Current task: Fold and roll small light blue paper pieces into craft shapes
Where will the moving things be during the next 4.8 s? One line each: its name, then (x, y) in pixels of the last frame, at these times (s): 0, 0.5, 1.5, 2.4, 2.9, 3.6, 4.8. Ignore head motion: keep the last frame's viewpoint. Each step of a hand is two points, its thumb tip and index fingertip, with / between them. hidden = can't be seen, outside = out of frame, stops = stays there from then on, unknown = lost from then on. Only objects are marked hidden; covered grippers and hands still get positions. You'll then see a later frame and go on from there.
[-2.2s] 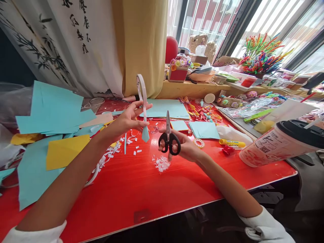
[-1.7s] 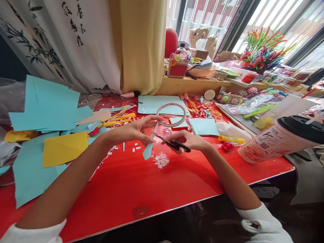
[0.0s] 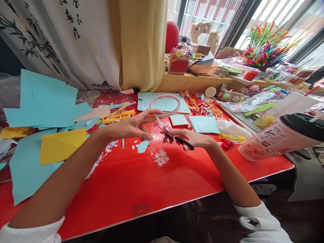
black-handled scissors: (174, 137) (171, 137) (194, 109) (176, 124) (181, 143) stops
thin white double-sided tape roll: (165, 105) (154, 116) (157, 141) (157, 141) (157, 141) (157, 141) (155, 143)
small tapered light blue paper piece: (143, 146) (133, 145) (140, 133) (136, 164) (136, 164) (145, 162) (145, 163)
left hand: (154, 139)/(164, 115) (140, 137)/(154, 118) (146, 126)/(143, 126) (141, 164)/(139, 161) (139, 148)/(141, 146) (142, 170)/(143, 162) (144, 143)/(146, 144)
right hand: (179, 152)/(160, 135) (171, 152)/(165, 123) (193, 109)/(185, 104) (177, 127)/(179, 118) (186, 143)/(185, 139) (151, 164)/(150, 161) (150, 145)/(146, 138)

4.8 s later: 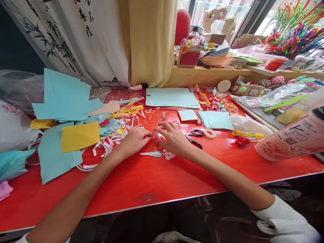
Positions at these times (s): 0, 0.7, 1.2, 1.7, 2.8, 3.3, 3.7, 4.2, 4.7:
left hand: (152, 137)/(154, 138) (154, 133)/(152, 131) (153, 134)/(151, 135) (155, 130)/(150, 132) (153, 126)/(154, 126) (156, 130)/(158, 127) (155, 130)/(157, 127) (155, 138)/(162, 125) (150, 136)/(155, 123)
right hand: (158, 139)/(154, 132) (152, 132)/(151, 135) (154, 141)/(152, 141) (154, 132)/(154, 136) (158, 137)/(152, 135) (160, 139)/(152, 134) (156, 129)/(155, 122) (154, 135)/(155, 137) (152, 134)/(156, 138)

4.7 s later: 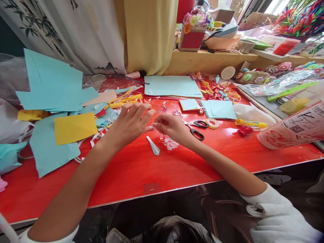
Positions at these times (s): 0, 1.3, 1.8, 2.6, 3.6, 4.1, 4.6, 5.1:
small tapered light blue paper piece: (154, 146) (154, 146) (154, 146) (154, 146) (155, 117) (156, 118) stops
left hand: (150, 126)/(156, 112) (157, 124)/(159, 125) (157, 119)/(158, 118) (154, 119)/(161, 119) (156, 118)/(159, 118) (159, 120)/(161, 119) (158, 120)/(163, 119) (159, 120)/(164, 117)
right hand: (153, 124)/(157, 128) (167, 107)/(167, 114) (163, 116)/(160, 98) (161, 120)/(152, 110) (160, 119)/(160, 106) (161, 119)/(161, 107) (163, 120)/(162, 110) (162, 119)/(163, 108)

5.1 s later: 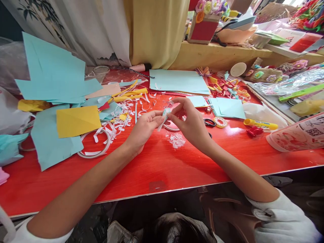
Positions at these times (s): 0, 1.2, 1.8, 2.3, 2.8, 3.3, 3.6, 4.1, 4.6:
small tapered light blue paper piece: (166, 115) (166, 133) (171, 135) (178, 133) (174, 133) (163, 120) (167, 115) (167, 115) (167, 118)
left hand: (168, 116)/(173, 113) (164, 113)/(168, 117) (157, 112)/(160, 114) (161, 117)/(163, 118) (176, 133)/(180, 118) (161, 115)/(156, 102) (159, 109)/(157, 106) (163, 113)/(163, 113) (162, 114)/(164, 115)
right hand: (170, 115)/(172, 103) (162, 122)/(163, 105) (166, 120)/(157, 116) (171, 116)/(164, 115) unknown

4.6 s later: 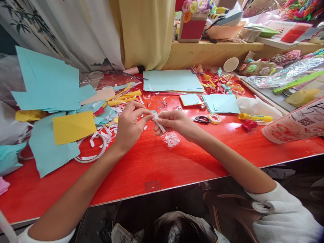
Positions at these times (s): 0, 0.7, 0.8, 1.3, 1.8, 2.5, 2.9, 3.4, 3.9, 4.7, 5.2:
black-handled scissors: (199, 120) (199, 120) (199, 120) (199, 120) (199, 120) (199, 120) (199, 120) (194, 123) (190, 106) (179, 108) (179, 126)
small tapered light blue paper piece: (156, 118) (156, 115) (155, 115) (155, 117) (149, 114) (160, 110) (154, 122) (161, 129) (164, 130) (159, 128) (160, 122)
left hand: (153, 115)/(155, 116) (150, 108)/(151, 111) (153, 111)/(153, 117) (153, 111)/(154, 116) (144, 106)/(145, 103) (157, 122)/(157, 121) (151, 112)/(152, 113) (163, 123)/(159, 111) (163, 122)/(157, 110) (160, 121)/(159, 120) (158, 115)/(156, 117)
right hand: (156, 120)/(154, 124) (157, 117)/(154, 121) (157, 118)/(154, 122) (157, 121)/(156, 126) (157, 122)/(159, 129) (163, 109)/(158, 112) (156, 119)/(155, 124) (198, 129)/(199, 123) (192, 114)/(187, 103) (172, 120)/(168, 109) (170, 138)/(164, 124)

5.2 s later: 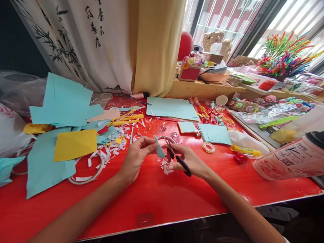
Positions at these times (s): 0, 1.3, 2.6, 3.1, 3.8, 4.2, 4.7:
black-handled scissors: (176, 158) (169, 160) (177, 153) (178, 157) (174, 162) (173, 163) (170, 164)
small tapered light blue paper piece: (159, 150) (163, 158) (158, 143) (157, 143) (154, 146) stops
left hand: (158, 144)/(156, 145) (162, 151)/(159, 152) (158, 143)/(159, 141) (157, 142)/(159, 142) (154, 140)/(155, 139) stops
right hand: (167, 168)/(163, 151) (161, 168)/(166, 169) (169, 155)/(166, 155) (167, 162)/(167, 161) (166, 169)/(167, 171) (165, 171)/(169, 174) (164, 171)/(169, 175)

